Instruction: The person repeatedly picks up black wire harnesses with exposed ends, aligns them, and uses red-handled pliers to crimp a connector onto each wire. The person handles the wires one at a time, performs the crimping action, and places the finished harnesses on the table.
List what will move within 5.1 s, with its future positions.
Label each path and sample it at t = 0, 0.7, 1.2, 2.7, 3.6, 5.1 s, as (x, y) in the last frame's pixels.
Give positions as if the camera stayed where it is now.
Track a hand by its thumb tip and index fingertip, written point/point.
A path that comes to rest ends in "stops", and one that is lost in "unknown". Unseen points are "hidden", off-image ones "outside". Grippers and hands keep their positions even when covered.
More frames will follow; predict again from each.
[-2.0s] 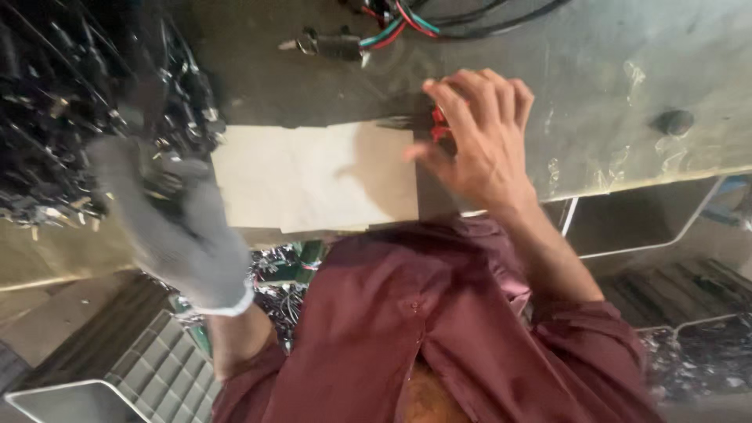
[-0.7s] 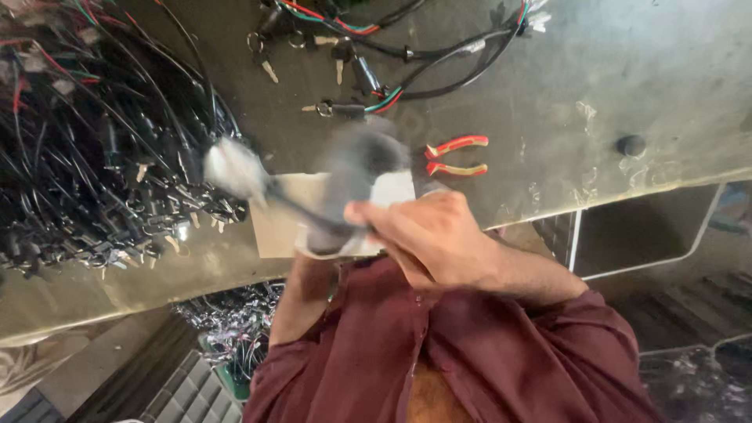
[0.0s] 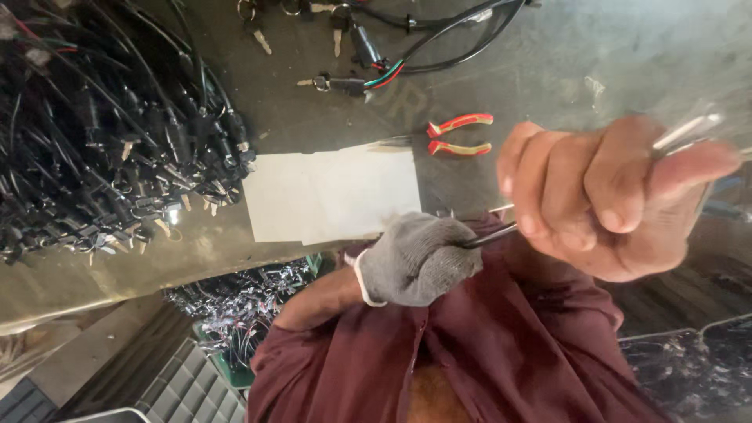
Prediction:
red-handled pliers: (439, 137) (439, 137) (439, 137) (439, 137) (417, 168) (430, 188)
black wire harness with key switch: (493, 236) (327, 161) (307, 170) (367, 123) (418, 163) (420, 160)
left hand: (469, 257)/(473, 248) (383, 156)/(365, 131) (397, 180)/(371, 147) (387, 166)/(385, 129) (380, 187)/(384, 146) (386, 198)/(376, 161)
right hand: (713, 156)/(610, 220) (400, 169)/(398, 138) (408, 173)/(394, 143) (398, 159)/(406, 134) (407, 172)/(415, 160) (421, 190)/(435, 178)

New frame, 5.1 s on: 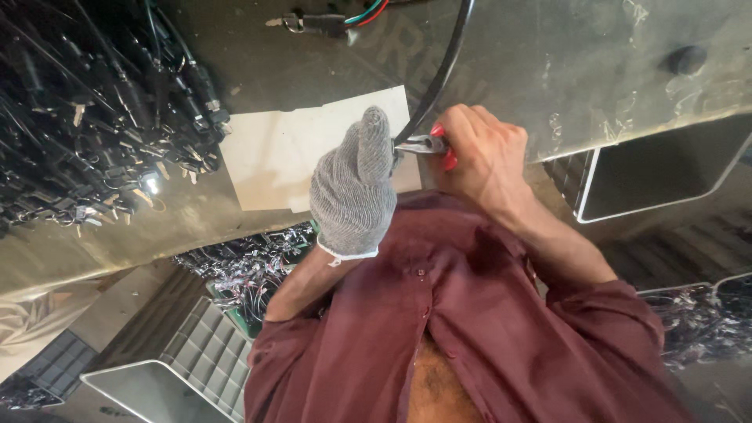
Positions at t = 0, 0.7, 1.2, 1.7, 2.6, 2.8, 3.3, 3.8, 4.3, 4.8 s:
red-handled pliers: (435, 145) (441, 168) (419, 119) (451, 67) stops
black wire harness with key switch: (425, 108) (450, 151) (348, 137) hidden hidden hidden hidden hidden hidden hidden
black wire harness with key switch: (362, 16) (362, 16) (362, 16) (350, 10) (338, 135) (325, 123) (504, 193) (401, 89) (310, 117) (343, 88)
left hand: (385, 156)/(370, 111) (417, 215)/(421, 141) (361, 153)/(345, 113) (361, 81)/(317, 15) (221, 122)/(292, 63) (297, 153)/(348, 140) (500, 221)/(487, 166) (387, 137)/(422, 135) (408, 126)/(386, 105) (420, 126)/(400, 98)
right hand: (427, 145)/(444, 130) (391, 166)/(416, 141) (405, 120)/(427, 88) (403, 26)/(383, 0) (386, 168)/(383, 149) (361, 163)/(374, 143) outside/(697, 222) (495, 36)/(457, 12) (431, 117)/(418, 79) (428, 132)/(424, 93)

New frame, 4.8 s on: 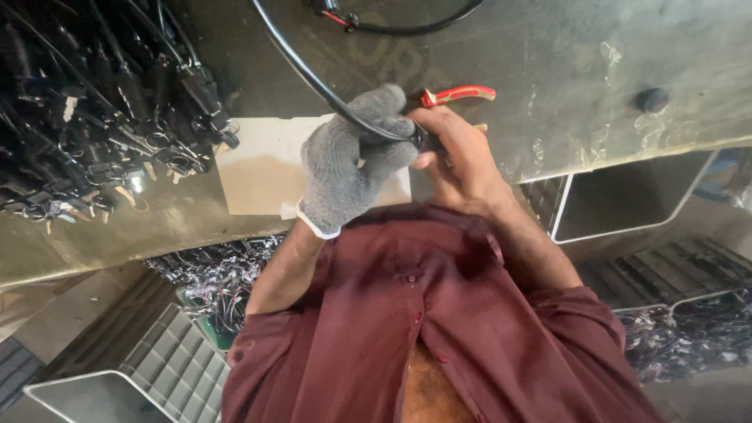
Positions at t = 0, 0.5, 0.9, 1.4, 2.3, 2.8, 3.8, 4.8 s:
red-handled pliers: (444, 101) (444, 101) (444, 101) (444, 101) (447, 141) (427, 146) (422, 156) (427, 95)
black wire harness with key switch: (341, 106) (381, 81) (362, 102) (376, 73) (445, 111) (431, 115) (431, 110) hidden
black wire harness with key switch: (411, 31) (411, 31) (411, 31) (411, 31) (411, 31) (411, 31) (411, 31) (375, 31)
left hand: (412, 146)/(393, 119) (405, 138)/(371, 78) (413, 165)/(414, 109) (394, 126)/(406, 119) (384, 161)/(404, 123) (389, 192)/(389, 122) (399, 189)/(381, 124) (199, 107)/(98, 75)
right hand: (419, 152)/(417, 115) (414, 129)/(407, 134) (405, 144)/(385, 123) (401, 139)/(391, 133) (428, 145)/(428, 124) (418, 146)/(424, 125) (400, 149)/(427, 142) (370, 55)/(381, 21)

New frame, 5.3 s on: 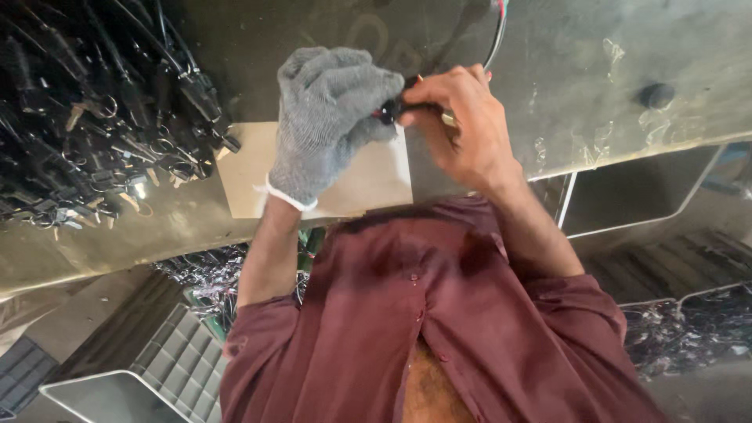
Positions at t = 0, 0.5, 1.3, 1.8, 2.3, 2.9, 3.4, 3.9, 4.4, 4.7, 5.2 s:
black wire harness with key switch: (423, 108) (427, 152) (467, 240) (350, 134) (300, 174) (291, 178) (306, 151) (303, 179) (319, 164) (332, 140) (331, 173)
left hand: (389, 138)/(389, 92) (394, 153)/(414, 124) (433, 235)/(446, 211) (332, 146)/(360, 119) (392, 168)/(354, 154) (376, 173)/(352, 160) (367, 152)/(344, 131) (398, 169)/(375, 157) (392, 170)/(383, 140) (413, 183)/(405, 132) (409, 197)/(413, 189)
right hand: (410, 116)/(416, 97) (421, 169)/(434, 139) (460, 204)/(497, 143) (383, 165)/(365, 135) (380, 194)/(385, 132) (394, 159)/(393, 128) (406, 171)/(392, 139) (415, 161)/(402, 133) (407, 165)/(398, 139) (407, 169)/(398, 167) (422, 192)/(387, 189)

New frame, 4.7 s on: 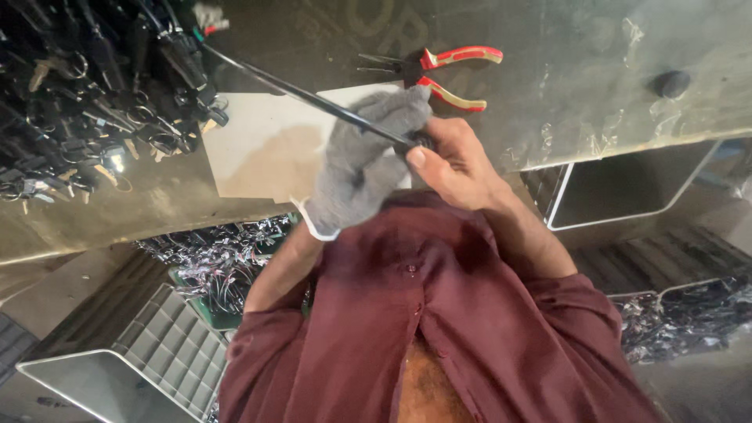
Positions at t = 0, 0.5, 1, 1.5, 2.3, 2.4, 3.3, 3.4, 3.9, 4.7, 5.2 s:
red-handled pliers: (429, 71) (429, 71) (425, 71) (450, 119) (429, 140) (430, 142) (391, 145) (390, 145) (422, 79) (437, 57) (437, 57)
black wire harness with key switch: (335, 110) (330, 151) (337, 70) (422, 98) (414, 106) (417, 106) (471, 143) (465, 145) (236, 135) hidden hidden
black wire harness with key switch: hidden hidden hidden hidden hidden hidden hidden hidden hidden (430, 71) (387, 172)
left hand: (416, 165)/(411, 109) (410, 179)/(415, 171) (369, 122)/(374, 84) (421, 174)/(409, 111) (413, 169)/(379, 94) (413, 169)/(380, 97) (414, 205)/(421, 131) (413, 207)/(421, 135) (267, 130)/(220, 72) (405, 176)/(410, 145) (404, 167)/(404, 141)
right hand: (409, 150)/(398, 148) (423, 176)/(386, 171) (402, 133)/(445, 55) (425, 131)/(424, 106) (413, 144)/(429, 119) (415, 145)/(430, 121) (391, 148)/(424, 136) (389, 147)/(423, 133) (387, 114)/(429, 54) (487, 52)/(475, 29) (409, 181)/(403, 164)

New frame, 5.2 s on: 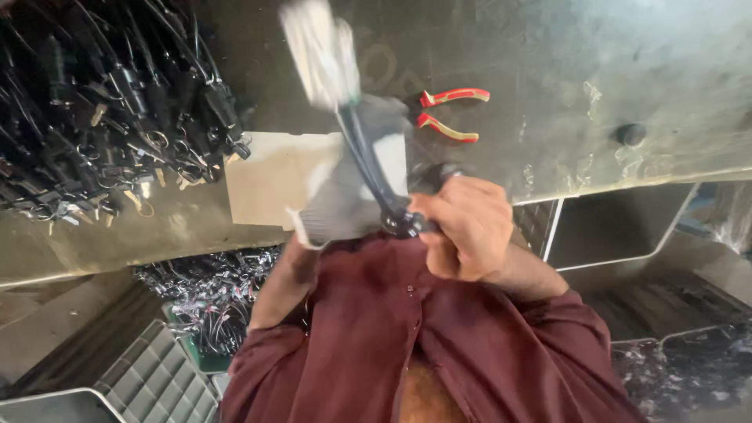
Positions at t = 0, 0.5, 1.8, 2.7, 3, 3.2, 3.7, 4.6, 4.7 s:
red-handled pliers: (430, 110) (430, 110) (430, 110) (430, 110) (430, 110) (430, 110) (430, 110) (449, 157) (433, 163)
black wire harness with key switch: (388, 206) (440, 179) (317, 181) (352, 123) (367, 108) (349, 115) (388, 125) (423, 122) (432, 129)
left hand: (403, 203)/(403, 181) (439, 206)/(444, 182) (410, 188)/(391, 159) (406, 174)/(381, 113) (423, 182)/(405, 120) (422, 200)/(428, 145) (408, 180)/(412, 173) (387, 181)/(400, 148) (384, 186)/(395, 144)
right hand: (407, 211)/(402, 196) (485, 214)/(447, 167) (418, 185)/(416, 152) (411, 180)/(409, 150) (420, 175)/(408, 174) (414, 178)/(397, 161) (409, 188)/(387, 166) (425, 166)/(427, 145) (406, 165)/(421, 144)

